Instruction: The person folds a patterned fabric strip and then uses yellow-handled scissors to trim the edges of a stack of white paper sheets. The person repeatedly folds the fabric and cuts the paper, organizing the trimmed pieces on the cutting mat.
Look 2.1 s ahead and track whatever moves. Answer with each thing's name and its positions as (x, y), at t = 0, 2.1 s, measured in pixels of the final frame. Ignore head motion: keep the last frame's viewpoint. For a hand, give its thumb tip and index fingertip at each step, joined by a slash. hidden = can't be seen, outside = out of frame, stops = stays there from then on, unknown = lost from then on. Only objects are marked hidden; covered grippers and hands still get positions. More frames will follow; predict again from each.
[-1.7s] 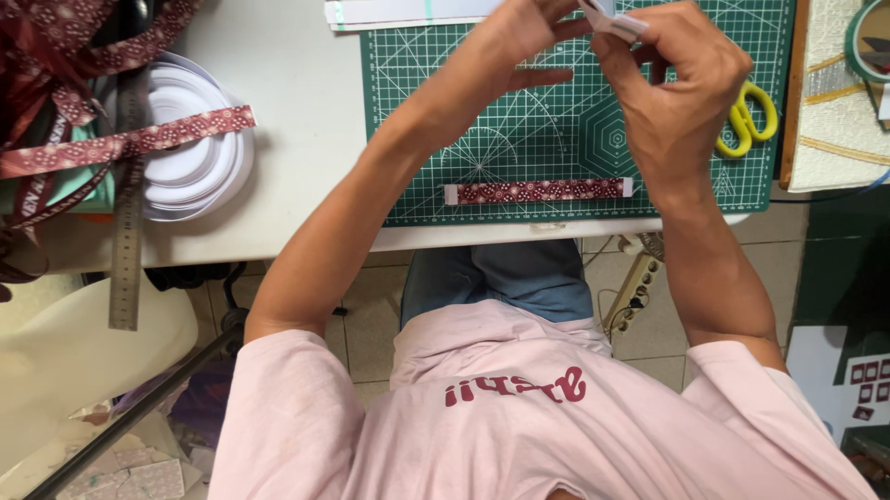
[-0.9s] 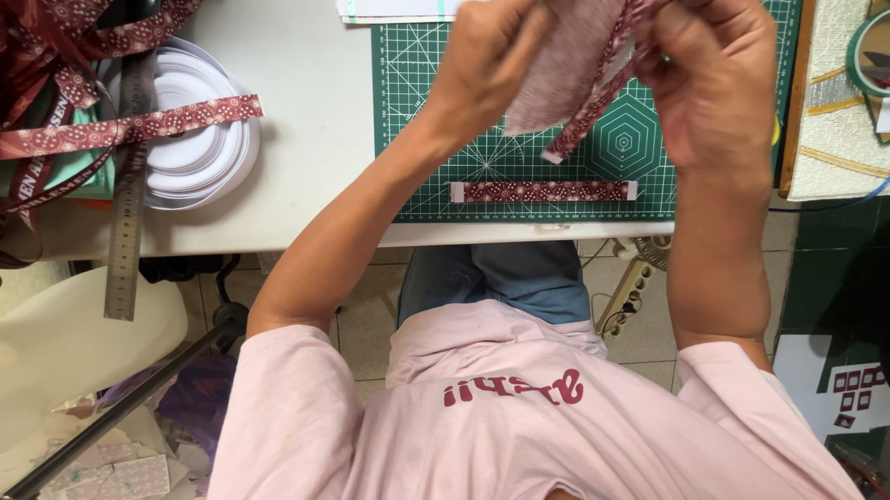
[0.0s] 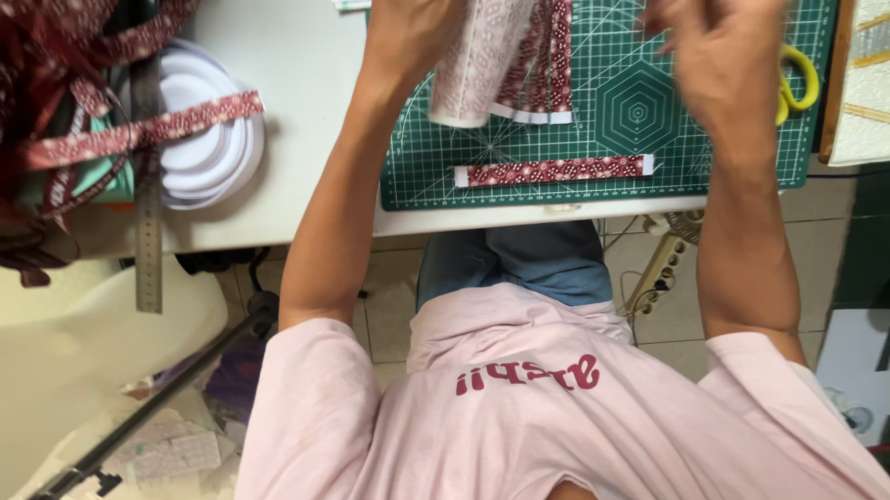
red patterned fabric strip: (560, 58) (596, 51)
red patterned fabric strip: (528, 62) (560, 54)
right hand: (674, 1)/(665, 14) outside

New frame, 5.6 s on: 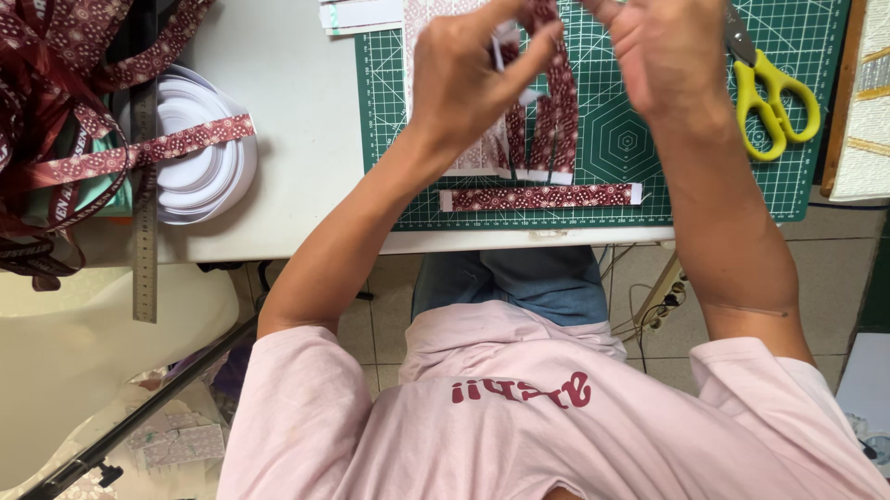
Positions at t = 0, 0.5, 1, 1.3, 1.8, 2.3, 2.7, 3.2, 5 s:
pale pink patterned paper sheet: (452, 83) (465, 109) (469, 101) (416, 49) (463, 95) (444, 83) (431, 76) (432, 78) hidden
red patterned fabric strip with white back: hidden hidden hidden hidden hidden hidden (442, 79) (443, 82) (539, 149)
red patterned fabric strip: (563, 104) (560, 67) (565, 66) (556, 84) (535, 59) (521, 41) (512, 30) (513, 33) (583, 45)
red patterned fabric strip: (540, 118) (515, 92) (511, 85) hidden hidden hidden (456, 54) (456, 57) hidden
left hand: (549, 31)/(551, 14) outside/(463, 38) outside/(485, 14) (521, 48)/(515, 22) outside/(369, 17) unknown

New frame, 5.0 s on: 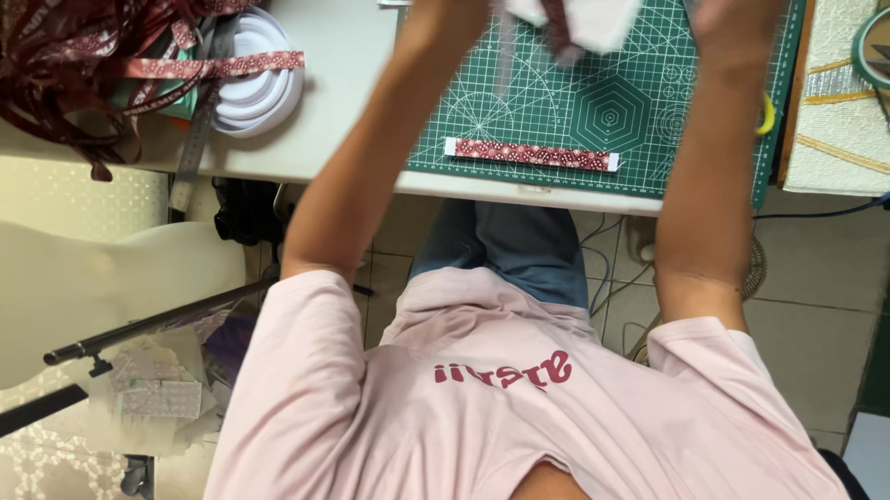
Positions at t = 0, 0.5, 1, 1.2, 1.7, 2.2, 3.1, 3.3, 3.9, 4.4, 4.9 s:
pale pink patterned paper sheet: hidden hidden hidden (611, 199) (483, 129) (451, 98) (453, 103) (482, 102) (501, 122) (543, 134) (553, 164)
red patterned fabric strip with white back: (503, 49) (513, 142) stops
red patterned fabric strip: (556, 25) (572, 92) (592, 90) (605, 89) stops
thin green tape strip: hidden hidden hidden (667, 24) hidden hidden hidden hidden hidden hidden (582, 133)
left hand: outside (505, 25)/(497, 31) (512, 108)/(518, 32) (503, 111)/(525, 70) (448, 107)/(479, 98) (384, 73)/(415, 57) (387, 73)/(392, 34) (415, 65)/(434, 29) (452, 59)/(476, 90) (543, 97)/(549, 92) (568, 121)/(572, 117)

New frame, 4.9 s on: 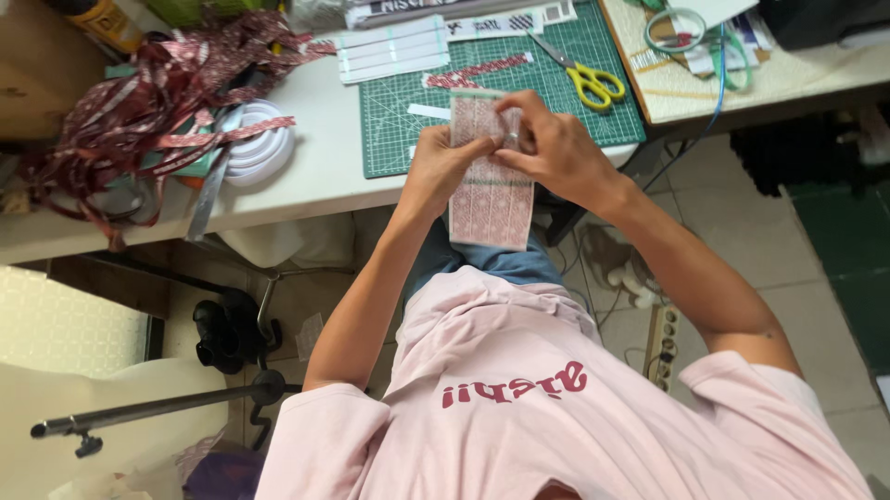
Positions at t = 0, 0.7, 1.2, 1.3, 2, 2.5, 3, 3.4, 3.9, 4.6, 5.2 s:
pale pink patterned paper sheet: (491, 169) (484, 149) (489, 144) (492, 140) (502, 158) (500, 141) (484, 147) (341, 286) outside outside outside
thin green tape strip: (503, 143) (498, 115) (501, 113) (504, 109) (494, 134) (495, 112) (481, 120) (329, 270) hidden hidden hidden
left hand: (492, 139)/(496, 140) (483, 121)/(488, 115) (487, 122)/(492, 118) (488, 123)/(491, 118) (478, 140)/(483, 138) (466, 127)/(472, 133) (440, 140)/(449, 136) (318, 304)/(320, 301) outside (415, 227)/(397, 203) (446, 66)/(442, 33)
right hand: (497, 155)/(503, 108) (519, 100)/(508, 87) (520, 104)/(515, 100) (521, 101)/(516, 98) (512, 123)/(507, 117) (514, 103)/(508, 105) (521, 96)/(507, 106) (529, 156)/(521, 162) unknown

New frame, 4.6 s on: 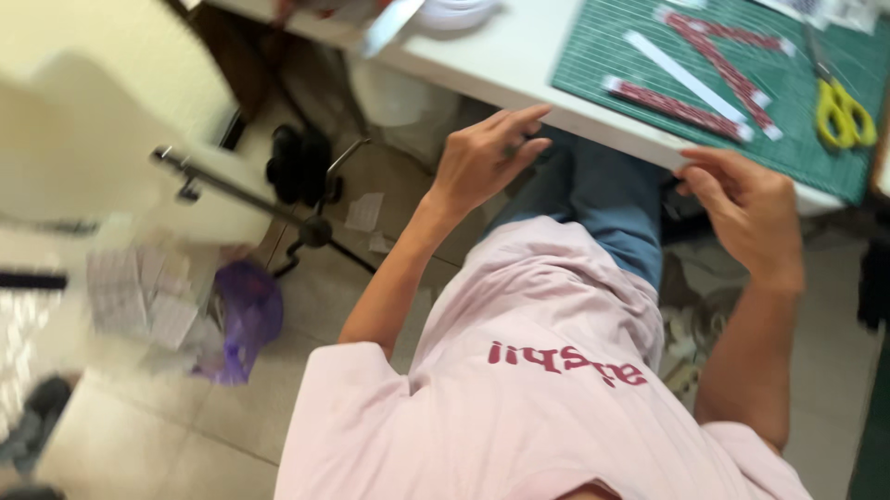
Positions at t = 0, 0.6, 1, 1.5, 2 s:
red patterned fabric strip with white back: (684, 76) (684, 76) (636, 59) (629, 64) (641, 59)
left hand: (539, 146)/(538, 111) outside (602, 41)/(608, 26) (603, 43)/(602, 32) (591, 54)/(593, 46)
right hand: (689, 172)/(684, 152) (741, 138)/(744, 117) (683, 86)/(687, 75) (653, 84)/(664, 80) (689, 82)/(691, 75)

